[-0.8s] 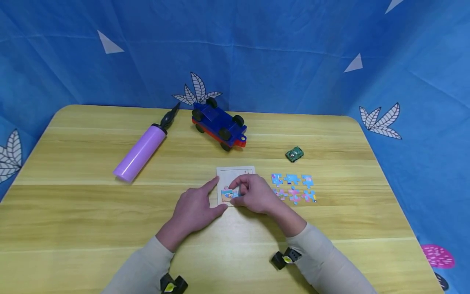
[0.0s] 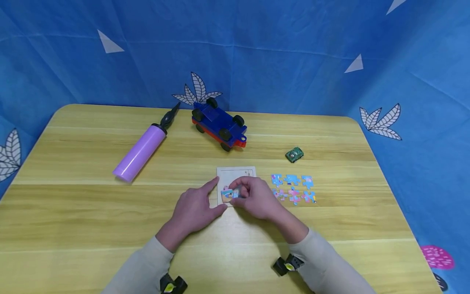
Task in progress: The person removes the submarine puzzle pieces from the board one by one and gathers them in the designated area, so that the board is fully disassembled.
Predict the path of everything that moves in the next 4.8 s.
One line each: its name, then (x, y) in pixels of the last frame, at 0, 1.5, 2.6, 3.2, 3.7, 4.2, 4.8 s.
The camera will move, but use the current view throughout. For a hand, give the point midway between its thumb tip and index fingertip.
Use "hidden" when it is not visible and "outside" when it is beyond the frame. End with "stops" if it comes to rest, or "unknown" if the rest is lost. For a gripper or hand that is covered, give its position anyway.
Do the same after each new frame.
orange and blue corner puzzle piece: (228, 195) (271, 215) (280, 213) (280, 213) (280, 214) (280, 215) hidden
right hand: (232, 195) (276, 215) (283, 214) (284, 214) (284, 215) (284, 215) (263, 202)

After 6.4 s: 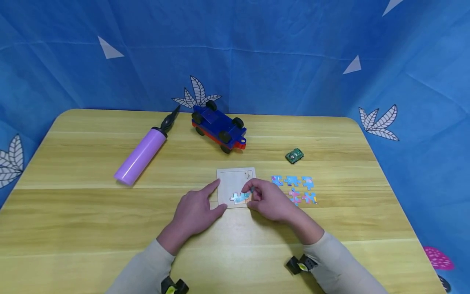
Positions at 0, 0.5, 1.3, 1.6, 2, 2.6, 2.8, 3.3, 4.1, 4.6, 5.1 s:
light blue edge puzzle piece: (240, 198) (240, 197) (240, 198) (240, 198) (240, 197) (240, 199) (240, 199) (239, 201) (263, 209) (283, 214) (296, 215)
right hand: (246, 198) (245, 198) (245, 198) (244, 199) (244, 200) (244, 200) (243, 200) (244, 201) (267, 209) (287, 214) (299, 216)

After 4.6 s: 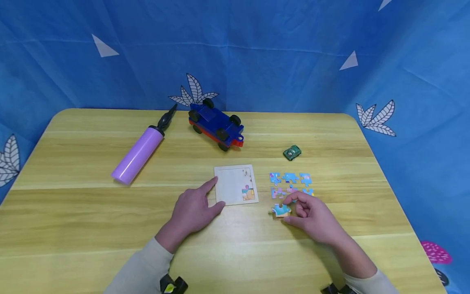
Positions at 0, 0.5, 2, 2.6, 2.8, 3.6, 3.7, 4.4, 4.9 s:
light blue edge puzzle piece: (281, 211) (294, 212) (296, 213) hidden hidden hidden hidden hidden hidden
right hand: (285, 211) (297, 212) (297, 208) (273, 198) (266, 196) (253, 192) (253, 191) (246, 190) (245, 191)

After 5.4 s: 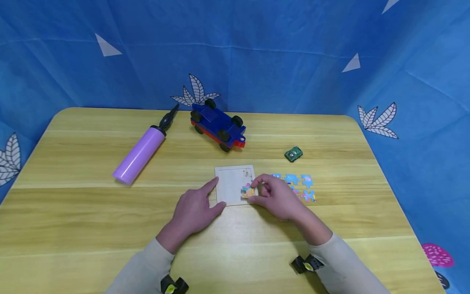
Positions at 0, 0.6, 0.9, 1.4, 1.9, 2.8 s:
orange, blue and pink corner puzzle piece: (248, 192) (268, 198) (278, 202) (296, 208) (310, 213) (314, 213)
right hand: (251, 192) (271, 199) (282, 202) (299, 209) (312, 212) (316, 213)

